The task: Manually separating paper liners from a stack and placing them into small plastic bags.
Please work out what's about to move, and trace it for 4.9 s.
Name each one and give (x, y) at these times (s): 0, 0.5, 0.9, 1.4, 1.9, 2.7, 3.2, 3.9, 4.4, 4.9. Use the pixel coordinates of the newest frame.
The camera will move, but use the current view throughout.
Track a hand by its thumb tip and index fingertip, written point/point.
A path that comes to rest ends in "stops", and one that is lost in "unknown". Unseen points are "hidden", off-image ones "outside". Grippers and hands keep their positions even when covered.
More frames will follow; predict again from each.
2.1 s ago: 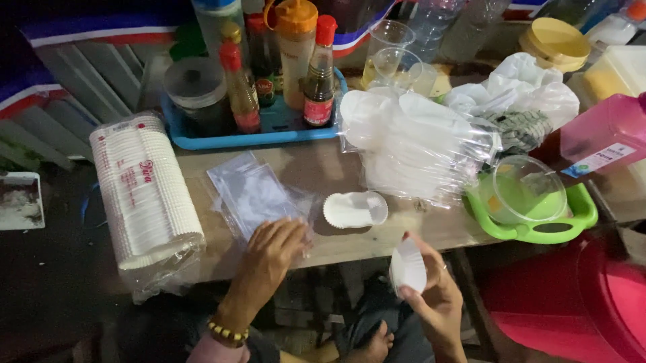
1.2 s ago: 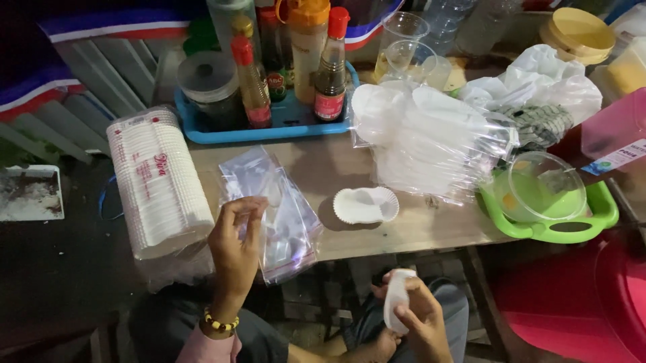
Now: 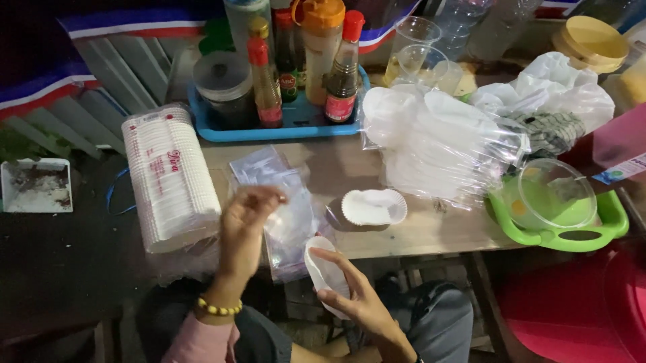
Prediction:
white oval paper liner: (326, 274) (319, 266) (360, 292) (370, 302) (367, 305) (374, 313) (372, 318) (353, 316) (341, 310) (336, 308)
small clear plastic bag: (288, 217) (185, 119) (308, 214) (328, 244) (343, 271) (354, 285) (362, 289) (335, 296) (326, 296) (321, 291)
left hand: (274, 203)/(276, 196) (155, 152)/(155, 150) (307, 220)/(301, 214) (327, 260)/(332, 251) (327, 288)/(345, 276) (333, 302)/(352, 296) (338, 312)/(355, 303) (310, 291)/(319, 258) (321, 279)/(315, 257) (314, 278)/(307, 256)
right hand: (317, 290)/(311, 254) (310, 282)/(305, 246) (355, 309)/(342, 270) (363, 328)/(350, 281) (359, 327)/(353, 288) (364, 329)/(351, 283) (359, 324)/(350, 277) (344, 331)/(339, 280) (328, 323)/(337, 281) (329, 325)/(357, 281)

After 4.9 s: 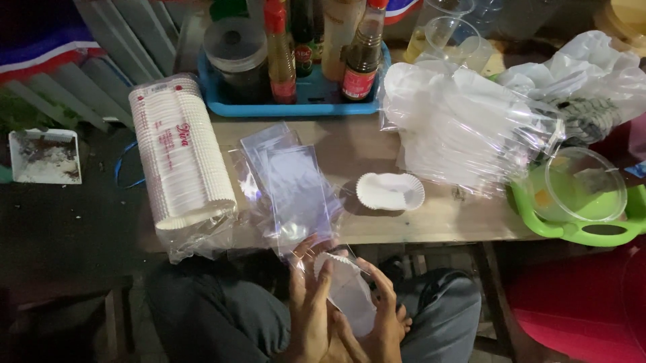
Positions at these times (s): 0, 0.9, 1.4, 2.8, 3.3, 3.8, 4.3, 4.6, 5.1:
white oval paper liner: (346, 293) (338, 284) (348, 296) (349, 295) (354, 297) (340, 280) (332, 274) (337, 266) (341, 269)
small clear plastic bag: (331, 276) (329, 274) (330, 283) (324, 280) (333, 285) (335, 273) (338, 274) (343, 268) (347, 270)
left hand: (325, 262)/(318, 240) (334, 266)/(324, 251) (330, 271)/(337, 246) (348, 285)/(343, 249) (360, 296)/(357, 256) (338, 275)/(337, 240) (351, 285)/(351, 246) (326, 270)/(307, 236) (346, 279)/(337, 248)
right hand: (338, 310)/(369, 267) (363, 287)/(364, 306) (370, 287)/(378, 311) (361, 283)/(371, 295) (362, 283)/(364, 291) (373, 294)/(377, 316) (370, 288)/(375, 311) (368, 286)/(365, 302) (369, 294)/(370, 320)

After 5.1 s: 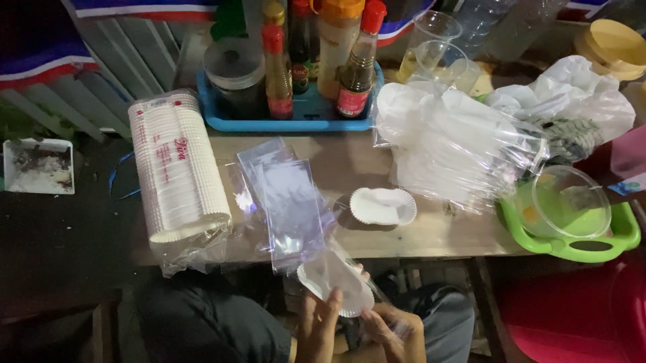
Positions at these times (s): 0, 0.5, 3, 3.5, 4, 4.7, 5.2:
white oval paper liner: (335, 283) (337, 273) (337, 316) (337, 310) (321, 292) (340, 292) (341, 294)
small clear plastic bag: (341, 284) (338, 260) (336, 308) (336, 303) (321, 283) (339, 282) (340, 287)
left hand: (340, 294)/(331, 263) (336, 284)/(335, 275) (329, 281)/(329, 275) (327, 275)/(327, 271) (309, 255)/(310, 260) (325, 263)/(325, 252) (334, 261)/(334, 245)
right hand: (364, 310)/(364, 336) (434, 307)/(423, 288) unknown

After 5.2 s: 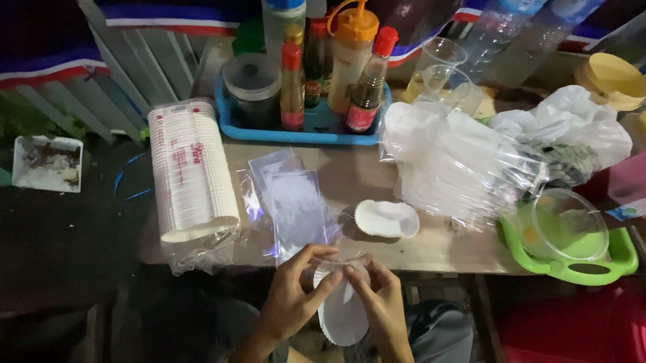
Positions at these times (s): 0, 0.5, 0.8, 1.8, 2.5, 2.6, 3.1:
white oval paper liner: (342, 305) (334, 311) (337, 310) (340, 295) (351, 268) (350, 268) (336, 260)
small clear plastic bag: (342, 297) (334, 302) (337, 299) (340, 298) (350, 280) (350, 280) (339, 267)
left hand: (338, 272)/(339, 256) (329, 266)/(324, 261) (326, 262)/(324, 255) (341, 261)/(330, 270) (349, 283)/(338, 270) (350, 287)/(341, 262) (333, 275)/(327, 263)
right hand: (346, 266)/(349, 281) (343, 274)/(351, 289) (354, 271)/(355, 284) (360, 271)/(356, 266) (357, 267)/(353, 257) (357, 268)/(355, 258) (345, 282)/(350, 256)

